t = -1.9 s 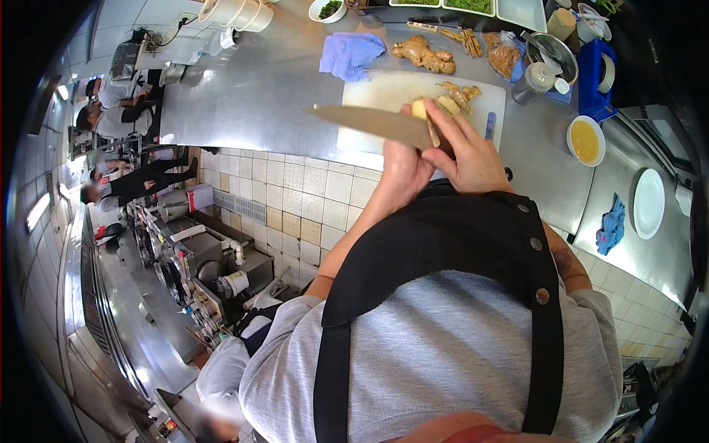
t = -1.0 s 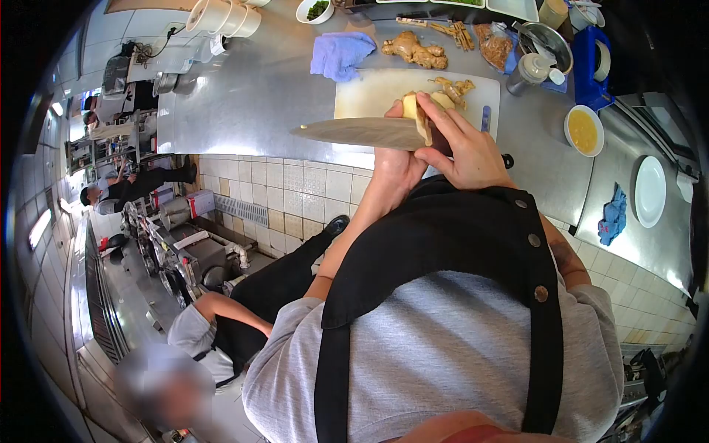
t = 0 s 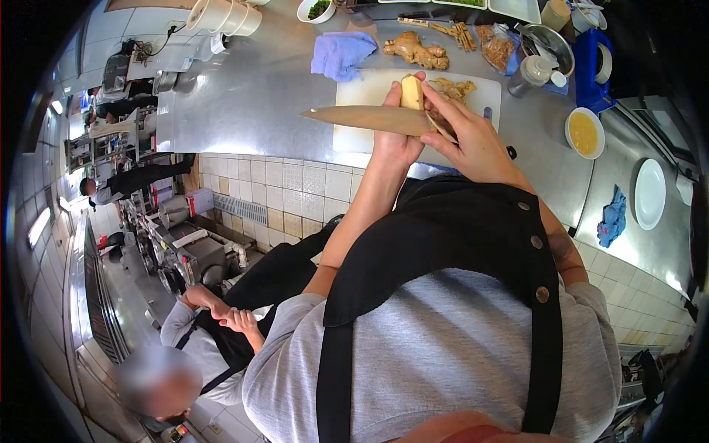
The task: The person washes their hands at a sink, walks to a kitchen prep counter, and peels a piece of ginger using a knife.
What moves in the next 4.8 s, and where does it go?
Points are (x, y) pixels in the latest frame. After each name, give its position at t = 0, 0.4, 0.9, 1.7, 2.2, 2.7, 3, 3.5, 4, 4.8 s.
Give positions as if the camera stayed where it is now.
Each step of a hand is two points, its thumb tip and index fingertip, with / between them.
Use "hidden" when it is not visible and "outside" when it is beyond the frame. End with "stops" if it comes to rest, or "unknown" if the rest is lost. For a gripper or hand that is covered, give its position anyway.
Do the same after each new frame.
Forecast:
large chef's knife with black handle: (393, 120) (394, 113) (403, 82) (392, 106) (420, 52) (411, 86) (407, 86) (414, 64) (406, 85) (401, 84)
partly peeled yellow ginger piece: (412, 97) (412, 96) (415, 112) (408, 90) (411, 100) (426, 111) (429, 114) (424, 102) (424, 107) (426, 109)
left hand: (391, 85)/(422, 77) (392, 89)/(420, 80) (393, 85)/(419, 78) (388, 84)/(407, 78) (392, 81)/(414, 75) (417, 87)/(434, 83) (420, 85)/(436, 84) (428, 99)/(427, 85) (437, 116)/(441, 104) (438, 117)/(418, 72)
right hand: (422, 138)/(426, 88) (421, 133)/(424, 93) (439, 106)/(435, 76) (423, 129)/(418, 95) (449, 91)/(444, 75) (438, 107)/(436, 76) (435, 105)/(439, 81) (446, 93)/(448, 78) (436, 105)/(442, 80) (434, 110)/(434, 70)

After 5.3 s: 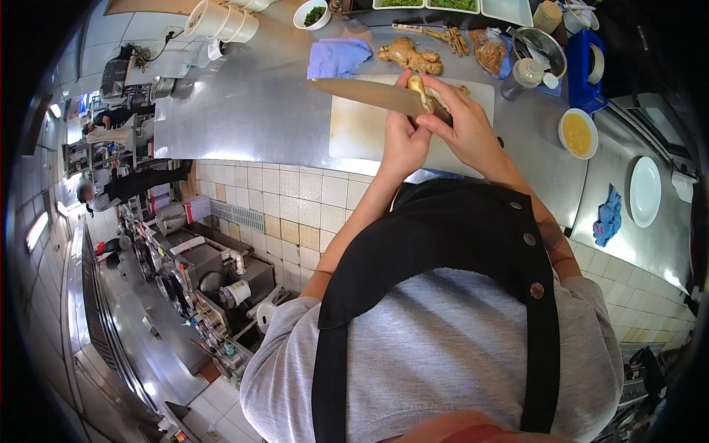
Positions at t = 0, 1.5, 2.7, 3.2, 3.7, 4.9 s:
large chef's knife with black handle: (391, 99) (383, 120) (383, 104) (382, 115) (386, 105) (386, 97)
partly peeled yellow ginger piece: (417, 93) (407, 108) (411, 103) (404, 125) (413, 134) (414, 132)
left hand: (432, 118)/(409, 74) (393, 93)/(411, 92) (408, 101)/(415, 87) (398, 102)/(405, 90) (408, 115)/(419, 105) (403, 103)/(416, 105)
right hand: (422, 121)/(426, 78) (409, 135)/(409, 94) (406, 126)/(423, 102) (411, 134)/(410, 88) (408, 123)/(415, 103) (411, 117)/(420, 96)

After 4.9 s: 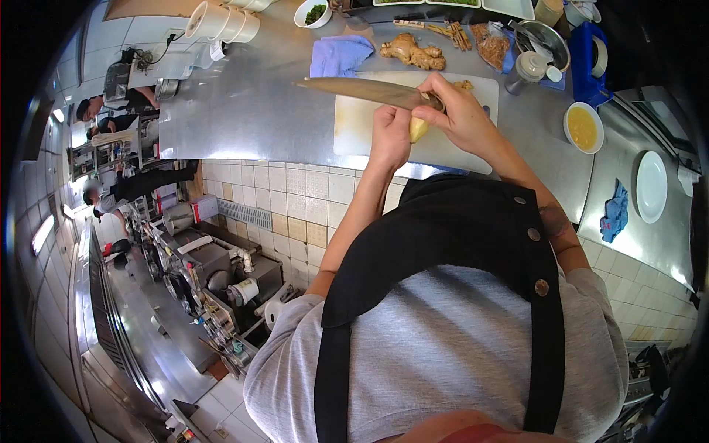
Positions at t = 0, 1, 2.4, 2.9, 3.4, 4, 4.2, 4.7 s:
large chef's knife with black handle: (388, 94) (396, 75) (399, 92) (416, 64) (399, 88) (414, 113) (406, 121) (406, 121)
partly peeled yellow ginger piece: (418, 128) (428, 123) (412, 121) (419, 105) (420, 106) (427, 140) stops
left hand: (406, 100)/(419, 101) (416, 99)/(422, 109) (404, 95)/(414, 99) (405, 88)/(415, 95) (412, 97)/(414, 96) (417, 116)/(432, 132) (407, 120)/(420, 137) (415, 122)/(426, 139)
right hand: (414, 113)/(422, 92) (429, 97)/(427, 87) (423, 114)/(421, 88) (437, 91)/(437, 79) (422, 111)/(424, 84) (438, 118)/(442, 103) (436, 105)/(437, 96) (445, 98)/(446, 86)

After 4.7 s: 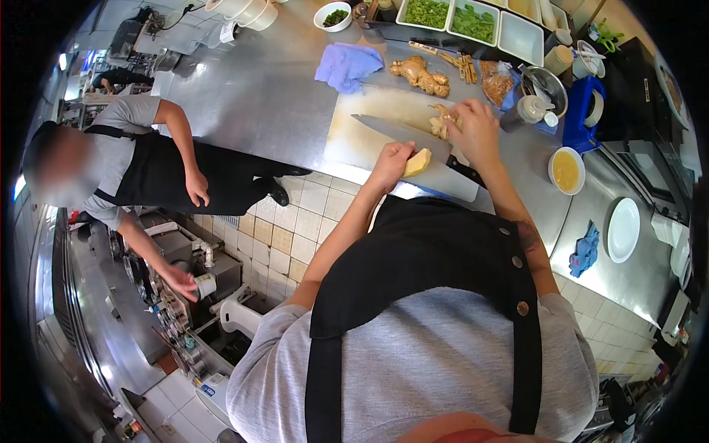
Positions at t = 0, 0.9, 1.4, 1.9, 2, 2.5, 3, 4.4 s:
large chef's knife with black handle: (415, 138) (420, 111) (408, 111) (321, 158) (313, 156) (315, 139) (409, 134) (411, 144)
partly peeled yellow ginger piece: (417, 163) (409, 140) (376, 129) (366, 111) (361, 110) (328, 106) (392, 140) (400, 152)
left hand: (413, 142)/(420, 160) (397, 117)/(421, 131) (349, 118)/(379, 113) (319, 108)/(348, 102) (312, 108)/(340, 102) (299, 110)/(320, 101) (389, 138)/(378, 136) (402, 150)/(396, 143)
right hand: (446, 124)/(449, 113) (444, 144)/(443, 118) (438, 147)/(430, 123) (375, 172)/(368, 127) (369, 170)/(360, 124) (364, 154)/(359, 117) (435, 156)/(440, 151) (444, 176)/(437, 155)

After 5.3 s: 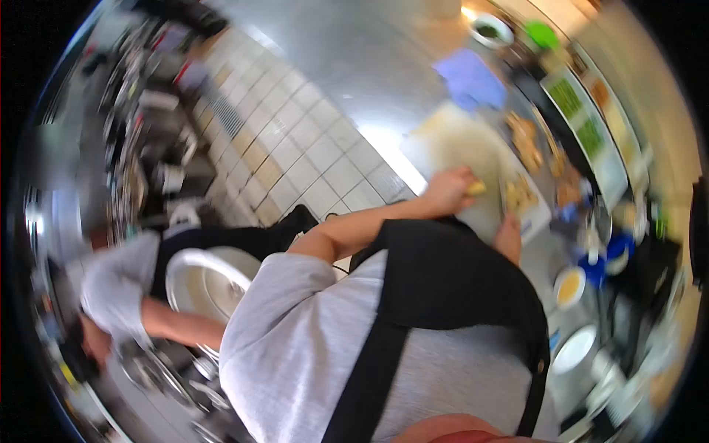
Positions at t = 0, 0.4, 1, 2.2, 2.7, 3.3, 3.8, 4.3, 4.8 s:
large chef's knife with black handle: (503, 199) (511, 198) (505, 192) (495, 210) (494, 208) (501, 197) (519, 216) (528, 236) (527, 173)
partly peeled yellow ginger piece: (474, 188) (476, 183) (476, 183) (478, 188) (479, 189) (481, 192) (486, 194) (491, 197) (486, 167)
left hand: (471, 202)/(475, 184) (358, 145)/(345, 138) (192, 344)/(185, 342) (477, 196)/(483, 187) (478, 195)/(479, 189) (478, 199)/(487, 188) (510, 218)/(520, 206) (490, 188)/(493, 168) (476, 173)/(490, 150)
right hand: (501, 228)/(507, 213) (511, 236)/(516, 227) (509, 233)/(515, 221) (498, 245)/(503, 233) (501, 244)/(505, 236) (505, 224)/(507, 219) (523, 242)/(527, 233) (520, 260)/(522, 253) (514, 199)/(510, 183)

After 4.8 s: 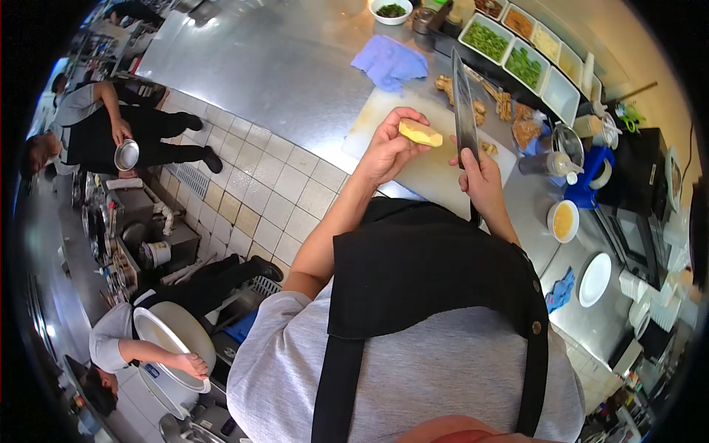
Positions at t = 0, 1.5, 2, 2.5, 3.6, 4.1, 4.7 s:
large chef's knife with black handle: (466, 124) (436, 131) (442, 126) (438, 135) (444, 134) (451, 131) (454, 115)
partly peeled yellow ginger piece: (420, 133) (444, 115) (448, 159) (456, 141) (463, 124) (471, 131) (466, 157)
left hand: (413, 143)/(418, 116) (422, 97)/(457, 101) (445, 120)/(470, 130) (450, 122)/(474, 127) (464, 167)/(470, 119) (469, 167)/(474, 129) (467, 168)/(472, 139)
right hand: (463, 153)/(454, 141) (452, 164)/(467, 122) (453, 163)/(473, 118) (455, 169)/(474, 128) (459, 165)/(479, 123) (467, 165)/(486, 126) (469, 143)/(480, 131)

